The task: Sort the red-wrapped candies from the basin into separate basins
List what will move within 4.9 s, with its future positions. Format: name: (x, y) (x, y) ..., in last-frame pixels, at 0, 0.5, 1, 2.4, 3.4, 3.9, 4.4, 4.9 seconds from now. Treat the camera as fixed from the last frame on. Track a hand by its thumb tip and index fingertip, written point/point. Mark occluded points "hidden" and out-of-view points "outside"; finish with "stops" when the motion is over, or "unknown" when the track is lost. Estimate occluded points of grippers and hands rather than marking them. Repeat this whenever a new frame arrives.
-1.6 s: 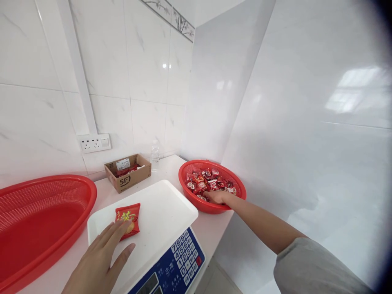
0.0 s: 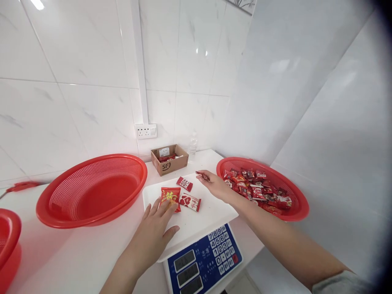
dark red candy packet: (203, 176) (191, 203) (187, 224) (186, 219) stops
red candy packet with gold pattern: hidden hidden hidden hidden (219, 182) (187, 201) (192, 201) (196, 207)
left hand: (176, 225)/(177, 205) (175, 223)/(173, 198) (184, 233)/(189, 216) (179, 226)/(185, 212) (184, 227)/(186, 210) (190, 231)/(189, 206) unknown
right hand: (198, 178)/(195, 174) (191, 203)/(194, 208) (194, 214)/(187, 205) unknown

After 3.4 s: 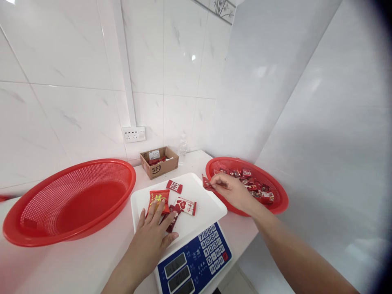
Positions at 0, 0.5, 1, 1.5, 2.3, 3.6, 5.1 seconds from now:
white candy packet with red heart: (186, 206) (186, 206) (186, 206) (186, 206) (197, 197) (196, 200) (196, 200)
red candy packet with gold pattern: (208, 183) (177, 204) (182, 204) (186, 209) (183, 205) stops
right hand: (213, 184)/(212, 187) (191, 214)/(184, 205) (193, 206)/(186, 197) (191, 215)/(179, 205) (203, 202)/(197, 197) (218, 209)/(212, 205) (213, 212)/(208, 209)

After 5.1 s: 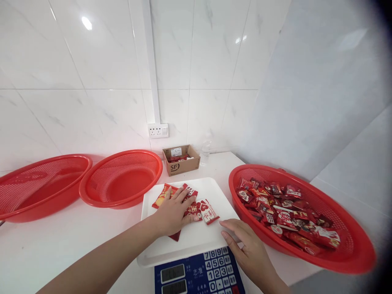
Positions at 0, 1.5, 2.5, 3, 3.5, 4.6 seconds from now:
red and yellow snack packet: (164, 196) (169, 196) (148, 194) (136, 192) hidden hidden
red candy with white lettered label: (190, 190) (190, 190) (190, 190) (190, 190) (190, 190) (163, 164)
dark red candy packet: (175, 234) (175, 234) (159, 183) (143, 184) hidden hidden
left hand: (200, 217)/(196, 198) (163, 197)/(173, 194) (160, 188)/(162, 185) (188, 220)/(204, 213) (157, 179)/(160, 179) (154, 175)/(163, 168)

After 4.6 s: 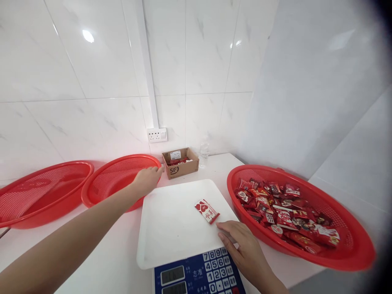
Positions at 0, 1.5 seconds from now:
red candy with white lettered label: (162, 167) (142, 185)
left hand: (154, 179)/(162, 171) (140, 184)/(139, 176)

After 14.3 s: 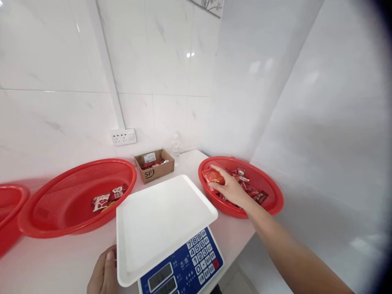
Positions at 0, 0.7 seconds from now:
large shiny red snack packet: (213, 176) (160, 216)
right hand: (211, 182)/(211, 165) (169, 228)/(161, 212)

